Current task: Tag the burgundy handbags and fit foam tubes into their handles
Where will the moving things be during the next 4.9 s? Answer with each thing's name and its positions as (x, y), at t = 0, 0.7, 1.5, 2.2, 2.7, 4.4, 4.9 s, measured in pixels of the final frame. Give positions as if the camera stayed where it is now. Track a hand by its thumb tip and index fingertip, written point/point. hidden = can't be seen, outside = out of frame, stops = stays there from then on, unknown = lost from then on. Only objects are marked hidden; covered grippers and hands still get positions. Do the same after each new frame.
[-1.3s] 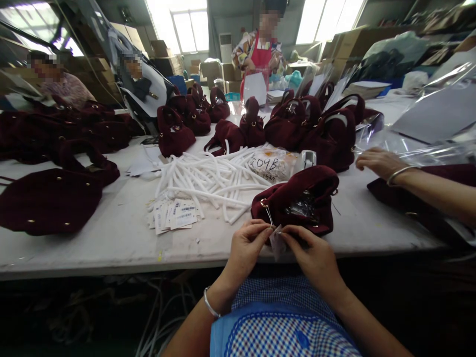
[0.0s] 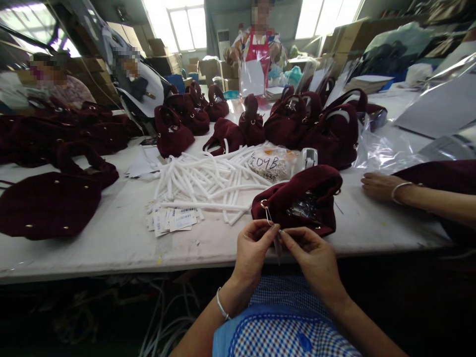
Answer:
burgundy handbag: (297, 205) (297, 205) (297, 205) (297, 205) (297, 205) (298, 216) (297, 217)
white paper hang tag: (278, 246) (279, 246) (281, 246) (280, 241) (290, 236) hidden (309, 215)
left hand: (280, 227)/(273, 225) (278, 228)/(272, 225) (279, 228)/(274, 226) (282, 241)/(277, 220) (279, 224)/(272, 210) (289, 210)/(291, 206) (294, 197)/(298, 175)
right hand: (281, 236)/(282, 233) (282, 236)/(283, 233) (281, 235)/(283, 234) (286, 233)/(285, 232) (295, 245)/(297, 219) (295, 212)/(278, 212) (336, 235)/(329, 219)

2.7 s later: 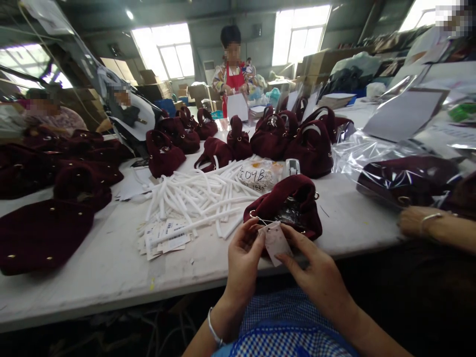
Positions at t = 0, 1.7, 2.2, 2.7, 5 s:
burgundy handbag: (286, 210) (284, 224) (283, 225) (286, 224) (300, 232)
white paper hang tag: (276, 243) hidden (293, 221) hidden hidden
left hand: (265, 232)/(259, 220) (273, 218)/(275, 215) (278, 205)/(280, 185) unknown
right hand: (282, 251)/(282, 226) (283, 220)/(268, 222) (319, 238)/(310, 224) (305, 226)/(300, 226) unknown

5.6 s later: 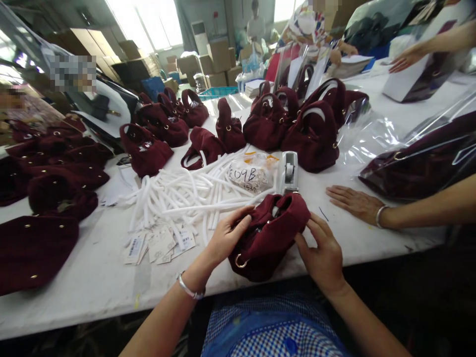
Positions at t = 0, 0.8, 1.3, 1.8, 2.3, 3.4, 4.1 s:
burgundy handbag: (268, 238) (276, 241) (272, 248) (281, 254) (281, 243) (292, 247) (290, 240)
white foam tube: hidden (216, 207) (202, 254) (219, 263) (250, 229) (310, 212) (286, 231)
left hand: (251, 219)/(256, 209) (213, 210)/(215, 209) (232, 247)/(235, 239) (271, 261)/(279, 236) (278, 226)/(278, 217) (326, 219)/(313, 206) (308, 294)/(300, 237)
right hand: (295, 229)/(297, 213) (319, 251)/(319, 234) (310, 240)/(299, 227) (298, 236)/(297, 218) (296, 217)/(293, 206) (298, 232)/(294, 223) (303, 235)/(305, 219)

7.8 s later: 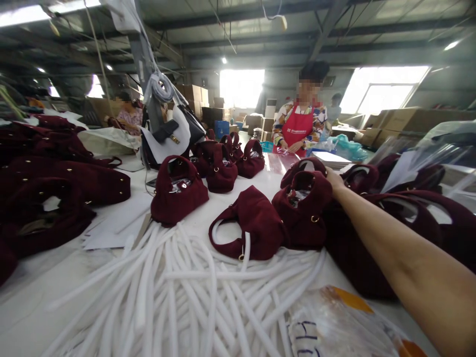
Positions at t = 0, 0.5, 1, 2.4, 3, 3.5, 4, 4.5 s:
plastic-wrapped coiled strap: (299, 196) (331, 212) hidden hidden hidden hidden hidden hidden
right hand: (320, 163)/(322, 169) (306, 157)/(309, 160) unknown

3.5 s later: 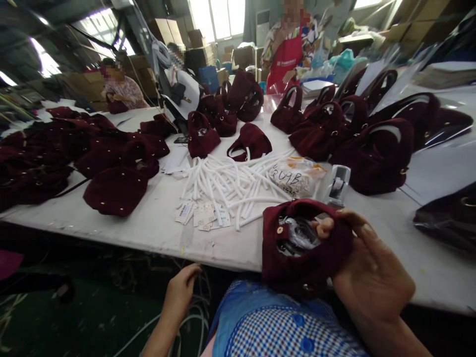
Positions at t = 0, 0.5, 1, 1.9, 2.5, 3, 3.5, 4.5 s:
burgundy handbag: (303, 248) (285, 230) (290, 238) (294, 246) (291, 244) (298, 245) (298, 245) (302, 244)
plastic-wrapped coiled strap: (299, 235) (291, 216) hidden hidden (299, 245) (304, 250) (290, 241) (308, 246)
left hand: (197, 275)/(203, 271) (197, 302)/(212, 295) (269, 204)/(278, 203) (284, 217)/(287, 218) (276, 213)/(276, 210) (297, 282)/(316, 276) (288, 259)/(297, 257) (293, 245)/(305, 234)
right hand: (366, 227)/(344, 216) (292, 229)/(282, 211) (272, 246)/(275, 222) unknown

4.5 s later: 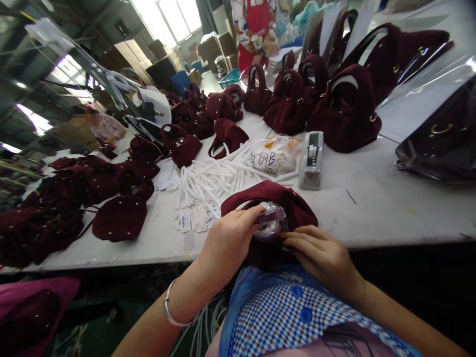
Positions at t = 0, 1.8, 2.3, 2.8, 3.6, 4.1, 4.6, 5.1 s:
burgundy handbag: (268, 220) (276, 225) (272, 227) (268, 228) (275, 218) (279, 221) (283, 222) (286, 226)
plastic-wrapped coiled strap: (268, 221) (179, 227) (179, 220) (184, 218) (274, 223) (275, 221) (280, 216) (271, 225)
left hand: (254, 224)/(264, 211) (168, 235)/(171, 228) (173, 227)/(174, 218) (177, 226)/(177, 218) (266, 243)/(281, 228) (276, 249)/(283, 222) (284, 228)/(294, 217) (287, 236)/(294, 229)
right hand: (290, 247)/(284, 243) (277, 232)/(273, 223) unknown

